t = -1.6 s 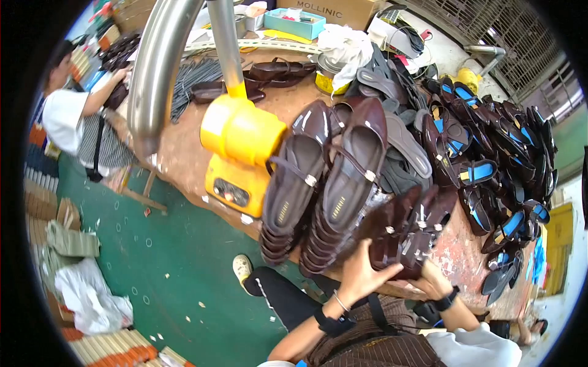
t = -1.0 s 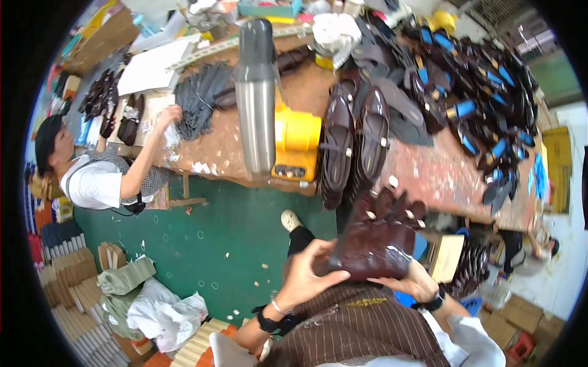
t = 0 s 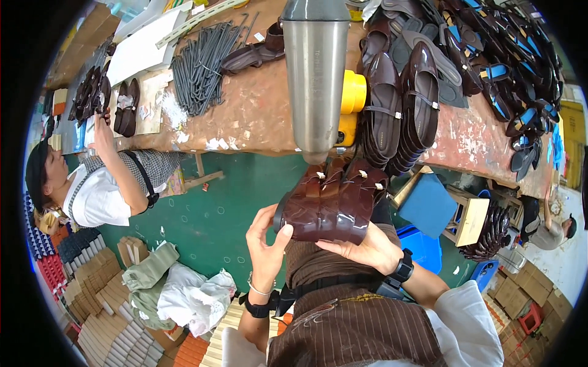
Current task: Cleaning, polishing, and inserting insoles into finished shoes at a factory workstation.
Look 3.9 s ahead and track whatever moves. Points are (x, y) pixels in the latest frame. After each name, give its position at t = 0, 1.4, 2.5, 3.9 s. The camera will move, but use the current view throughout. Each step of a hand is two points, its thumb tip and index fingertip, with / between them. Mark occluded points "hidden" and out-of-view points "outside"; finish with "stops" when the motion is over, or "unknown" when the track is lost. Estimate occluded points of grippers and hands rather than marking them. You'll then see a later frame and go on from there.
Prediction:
stack of three brown patent shoes: (331, 204) (290, 218) (329, 202) (258, 212)
left hand: (291, 224)/(284, 207) (263, 251)/(267, 235) (311, 203)/(340, 197) (248, 213)/(258, 193)
right hand: (346, 209)/(326, 209) (302, 253)/(299, 245) (434, 210)/(427, 201) (458, 202)/(456, 184)

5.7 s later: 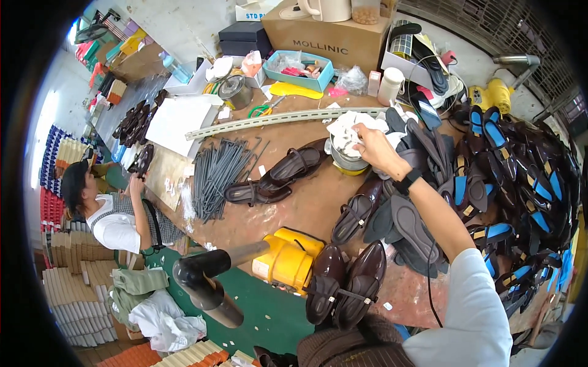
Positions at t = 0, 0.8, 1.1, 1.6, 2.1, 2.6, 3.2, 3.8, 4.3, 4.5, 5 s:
stack of three brown patent shoes: (274, 358) (275, 355) (275, 350) (272, 345) (287, 366) (320, 366) (330, 363) (307, 355) (309, 364) (314, 353) (311, 333)
white cloth: (358, 134) (371, 133) (381, 135) (379, 139) (386, 143) (340, 358) outside (359, 358) outside outside (381, 363)
left hand: (258, 326)/(266, 323) (258, 318)/(265, 315) (254, 292)/(261, 288) (257, 313)/(263, 308) outside outside/(303, 356) outside/(302, 362) outside/(286, 353) outside/(295, 358) outside/(300, 362) outside/(308, 366)
right hand: (360, 152)/(353, 139) (361, 148)/(352, 140) (360, 150)/(351, 144) (357, 152)/(348, 144) (395, 142)/(389, 137) outside/(344, 363) (382, 366)/(382, 359) (353, 366)/(355, 362) outside outside outside

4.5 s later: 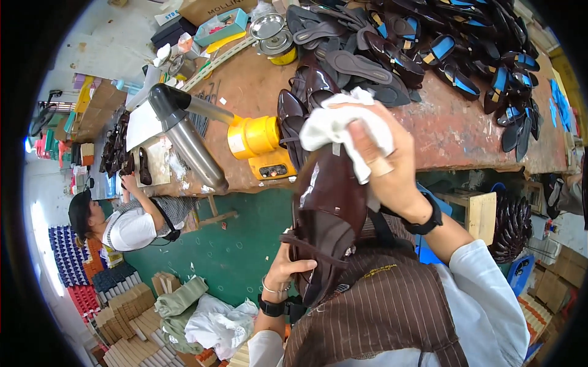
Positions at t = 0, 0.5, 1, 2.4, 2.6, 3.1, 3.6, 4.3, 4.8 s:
stack of three brown patent shoes: (329, 220) (312, 194) (298, 180) (213, 90) (238, 96) (252, 89) stops
white cloth: (342, 128) (365, 127) (382, 142) (414, 133) stops
stack of five brown patent shoes: (320, 84) (320, 84) (320, 84) (320, 84) (320, 84) (332, 114) (349, 117) (267, 200) (222, 219)
left hand: (316, 266)/(309, 222) (314, 247)/(319, 221) (302, 217)/(310, 201) (223, 71)/(202, 88) (229, 65)/(206, 77) (324, 175)/(325, 177) (330, 155)/(335, 165) (271, 238)/(275, 220) (234, 240)/(240, 229)
right hand: (355, 135)/(344, 125) (357, 156)/(342, 130) (366, 161)/(352, 142) (394, 141)/(401, 117) (355, 157)/(359, 151) (351, 162)/(352, 165) (371, 155)/(362, 141) (344, 223)/(331, 220) (308, 241)/(290, 241)

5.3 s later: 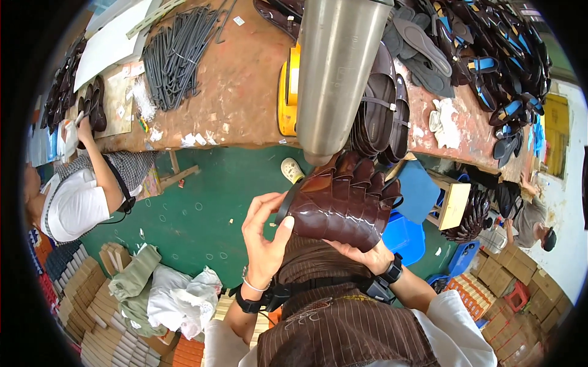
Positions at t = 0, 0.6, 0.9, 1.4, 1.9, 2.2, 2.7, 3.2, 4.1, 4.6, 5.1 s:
stack of five brown patent shoes: (340, 204) (312, 196) (297, 196) (273, 202) (274, 215) (278, 205) (298, 214) (312, 200) (292, 183) (299, 183) (282, 181)
left hand: (294, 219)/(287, 195) (259, 226)/(250, 202) (239, 235)/(235, 213) (225, 256)/(220, 234) (213, 265)/(225, 241) (269, 253)/(252, 224) (273, 226)/(294, 217) (289, 217)/(309, 204) (275, 197)/(296, 177) (283, 202)/(304, 185) (265, 200)/(287, 176)
right hand: (353, 217)/(333, 214) (335, 209)/(312, 212) (323, 205)/(298, 208) (301, 221)/(280, 208) (300, 220)/(286, 229) (298, 244)/(305, 245) (410, 216)/(390, 213) (435, 229)/(428, 222) (426, 222)/(423, 213) (421, 220)/(418, 212) (417, 224)/(414, 215)

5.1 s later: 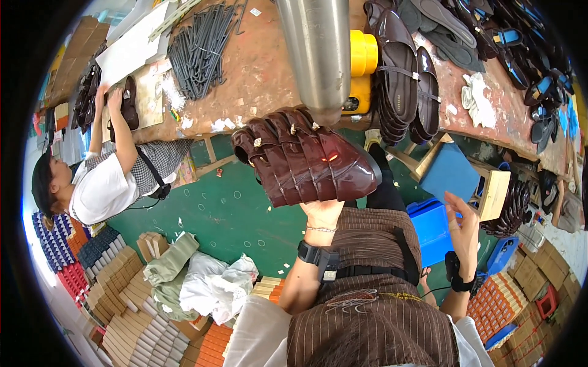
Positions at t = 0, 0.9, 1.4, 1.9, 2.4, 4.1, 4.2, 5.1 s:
white cloth: (478, 100) (479, 101) (486, 93) (521, 127) (513, 142) (506, 35) (499, 22) (494, 87)
stack of five brown patent shoes: (308, 158) (259, 240) (445, 188) (473, 162) (450, 159) (405, 101) (409, 101) (370, 97)
left hand: (290, 176)/(312, 153) (259, 258)/(275, 236) (449, 226)/(416, 158) (473, 193)/(471, 128) (462, 196)/(461, 129) (450, 166)/(439, 149) (449, 166)/(439, 149) (384, 129)/(400, 121)
right hand: (450, 205)/(448, 195) (472, 120)/(485, 117) (488, 97)/(484, 91) (513, 141)/(514, 127) (498, 164)/(498, 150) (508, 57)/(505, 39) (503, 61)/(500, 41) (491, 120)/(480, 101)

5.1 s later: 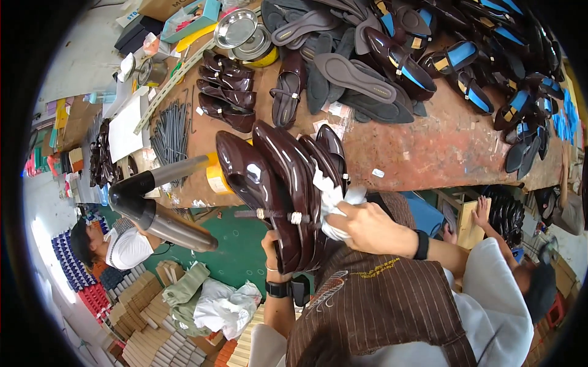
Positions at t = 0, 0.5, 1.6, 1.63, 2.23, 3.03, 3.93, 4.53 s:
white cloth: (336, 204) (353, 141) (382, 147) (398, 146) (423, 144) stops
stack of five brown patent shoes: (276, 193) (292, 185) (186, 92) (183, 93) (198, 106) (186, 125) stops
brown patent strap shoe: (288, 90) (288, 90) (288, 90) (288, 90) (288, 90) (295, 89) (322, 154) hidden
brown patent strap shoe: (281, 166) (281, 166) (281, 166) (281, 166) (281, 166) (281, 166) (281, 166) (323, 143)
left hand: (264, 235)/(285, 221) (276, 218)/(294, 205) (191, 106)/(195, 103) (184, 99)/(183, 101) (201, 104)/(193, 132) (300, 366)/outside (280, 287)/(277, 277) (308, 223)/(298, 210)
right hand: (351, 224)/(335, 210) (363, 186)/(346, 168) (397, 167)/(389, 150) (405, 165)/(399, 148) (356, 186)/(362, 189) (302, 110)/(308, 112) (315, 183)/(334, 173) (344, 166)/(347, 161)

